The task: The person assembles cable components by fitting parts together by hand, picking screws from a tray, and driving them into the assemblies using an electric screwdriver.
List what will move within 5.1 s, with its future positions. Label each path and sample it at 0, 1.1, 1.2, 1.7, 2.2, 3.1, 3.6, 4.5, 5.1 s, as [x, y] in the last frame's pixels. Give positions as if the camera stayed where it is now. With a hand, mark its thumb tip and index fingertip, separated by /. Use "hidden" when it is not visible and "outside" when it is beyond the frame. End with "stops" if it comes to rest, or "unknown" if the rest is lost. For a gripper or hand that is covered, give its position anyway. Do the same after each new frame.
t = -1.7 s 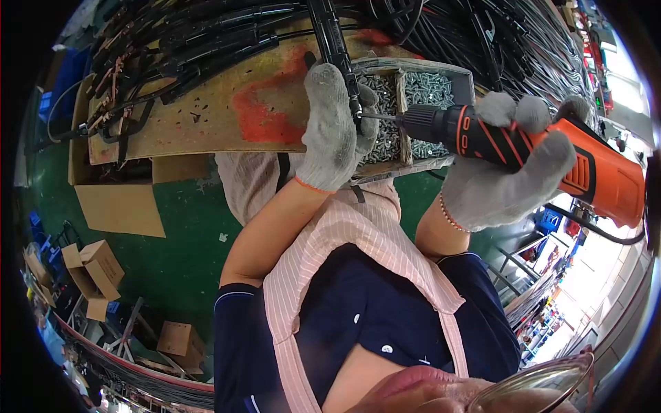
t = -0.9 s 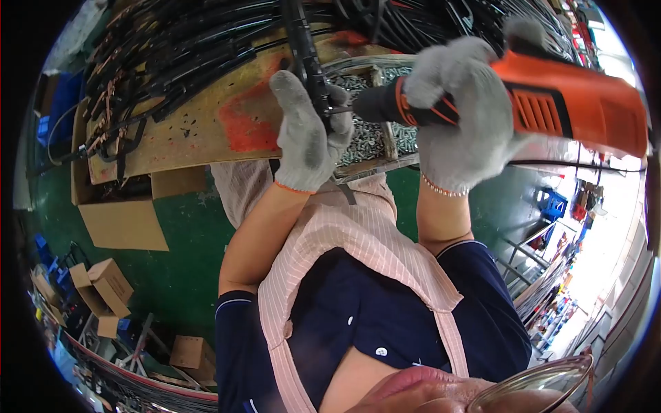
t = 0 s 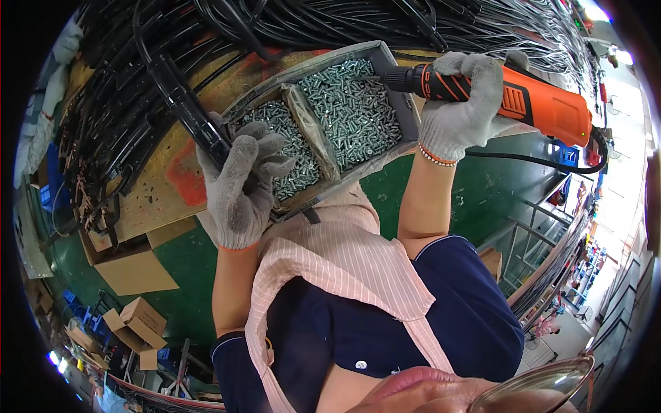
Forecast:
orange and black electric screwdriver: [496, 93] [506, 124] [507, 126] [483, 109] [371, 78] [320, 181] [243, 111] [522, 146] [477, 104]
black clamp handle with cable: [194, 116] [192, 115] [191, 115] [201, 111] [210, 102] [220, 97] [222, 96] [130, 16] outside
left hand: [243, 145]/[222, 115] [235, 146]/[215, 113] [238, 146]/[216, 113] [254, 143]/[226, 117] [246, 146]/[221, 117] [250, 146]/[217, 118] [253, 143]/[223, 118] [137, 5]/[131, 11] outside
right hand: [485, 63]/[519, 55] [489, 95]/[526, 91] [496, 97]/[528, 93] [526, 89]/[518, 89] [407, 27]/[402, 36] [217, 186]/[338, 10] [175, 88]/outside [531, 129]/[526, 113] [473, 87]/[506, 61]

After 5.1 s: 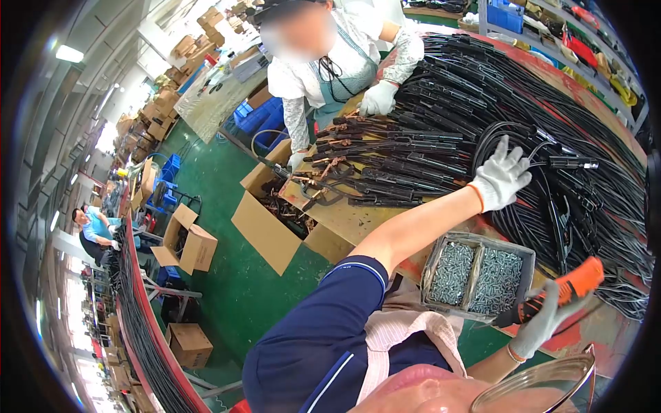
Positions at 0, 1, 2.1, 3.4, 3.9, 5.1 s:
orange and black electric screwdriver: [553, 294] [490, 257] stops
black clamp handle with cable: [398, 202] [373, 200] [372, 236] [330, 259] [390, 235] [417, 253]
left hand: [514, 197]/[527, 175] [310, 207]/[311, 196] [288, 258]/[279, 257] [308, 288]/[303, 268] [355, 257]/[384, 275] [401, 243]/[404, 225]
right hand: [554, 283]/[580, 280] [413, 223]/[403, 199] [401, 228]/[392, 213] [343, 269]/[320, 251] [450, 212]/[440, 195] [447, 170]/[440, 193]

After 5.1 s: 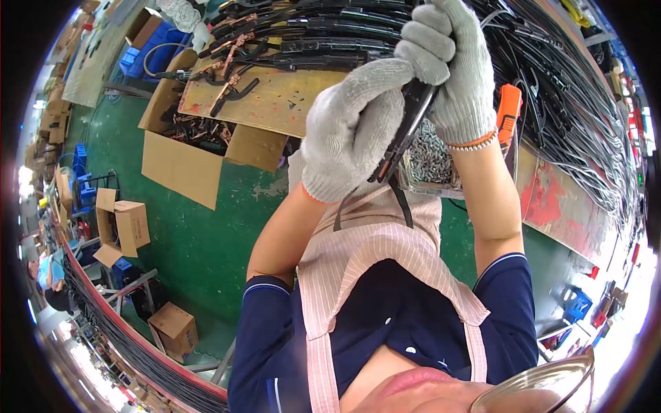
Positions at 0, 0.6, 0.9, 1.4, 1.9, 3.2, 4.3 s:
orange and black electric screwdriver: [506, 119] [506, 119] [504, 124] [530, 148] [515, 143] [527, 142] [504, 92]
black clamp handle with cable: [411, 114] [348, 65] [400, 79] [399, 85] [404, 84] [414, 89] [410, 79]
left hand: [395, 96]/[396, 64] [386, 95]/[374, 76] [415, 104]/[417, 115] [420, 95]/[416, 91] [422, 98]/[427, 93] [392, 84]/[430, 116] [388, 83]/[429, 114]
right hand: outside/[448, 17] [507, 121]/[527, 95] [496, 140]/[516, 131] [564, 164]/[560, 131] [536, 159]/[549, 138] [569, 145]/[565, 140] [535, 112]/[534, 132]

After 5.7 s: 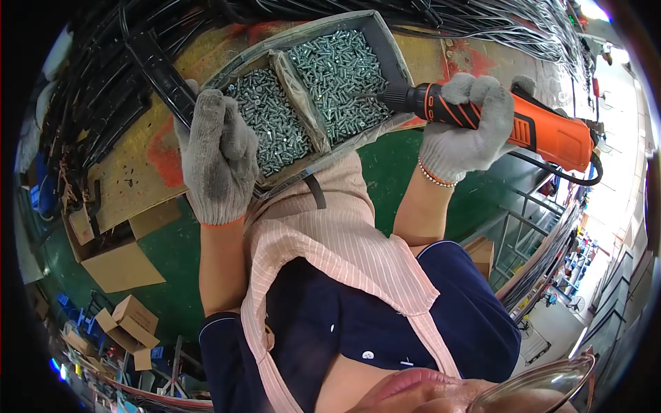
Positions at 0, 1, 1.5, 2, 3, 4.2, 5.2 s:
orange and black electric screwdriver: [496, 118] [502, 109] [493, 92] [491, 85] [406, 24] outside [482, 112]
black clamp handle with cable: [168, 83] [189, 76] [188, 76] [186, 75] [203, 62] [208, 61] outside
left hand: [210, 99]/[201, 77] [242, 94]/[215, 79] [235, 93]/[212, 84] [233, 94]/[209, 80] [233, 96]/[209, 85] [226, 98]/[202, 86] outside
right hand: [493, 93]/[521, 76] [527, 90]/[531, 79] [486, 63]/[508, 56] [523, 65]/[518, 62] outside unknown

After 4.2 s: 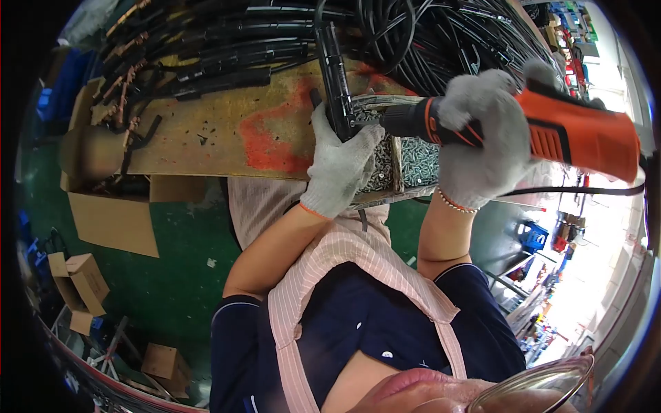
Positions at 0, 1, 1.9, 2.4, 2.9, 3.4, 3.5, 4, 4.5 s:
orange and black electric screwdriver: [511, 128] [501, 197] [440, 115] [443, 112] stops
black clamp handle with cable: [336, 81] [495, 93] hidden hidden hidden hidden hidden hidden hidden
black clamp handle with cable: [222, 82] [222, 82] [222, 82] [222, 82] [222, 82] [223, 96] [222, 95] [224, 94] [220, 116]
left hand: [376, 126]/[340, 101] [458, 63]/[483, 44] [174, 180]/[162, 169] [148, 174]/[132, 171] [119, 167]/[113, 159] [108, 142]/[112, 134] [98, 147]/[102, 142] [118, 146]/[119, 130] [112, 195]/[107, 184]
right hand: [495, 97]/[517, 60] [530, 196]/[535, 186] [427, 108]/[449, 76] [262, 119]/[222, 101] [266, 105]/[245, 71] [269, 111]/[258, 78] [269, 109]/[258, 79] [265, 108]/[263, 77] [266, 109]/[250, 82]

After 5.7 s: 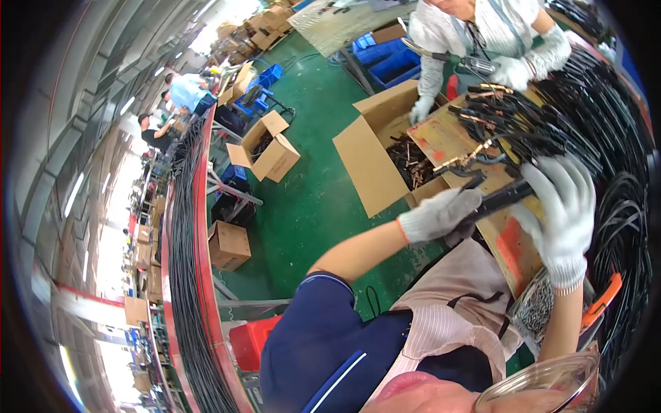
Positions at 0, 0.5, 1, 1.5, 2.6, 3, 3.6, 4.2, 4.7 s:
orange and black electric screwdriver: [599, 308] [599, 308] [599, 308] [593, 311] [593, 354] [588, 365] [586, 346] [591, 363] [597, 347]
black clamp handle with cable: [501, 198] [566, 259] [580, 261] [542, 195] [555, 225] [554, 230] [553, 231] [558, 230] [552, 253]
left hand: [476, 199]/[484, 210] [563, 236]/[563, 266] [562, 281]/[574, 227] [557, 235]/[554, 223] [565, 255]/[561, 253] [564, 262]/[566, 248] [565, 257]/[570, 253] [569, 255]/[564, 260] [552, 239]/[559, 255]
right hand: [526, 211]/[535, 180] [629, 212]/[619, 226] [636, 218]/[630, 222] [587, 330]/[609, 322] unknown

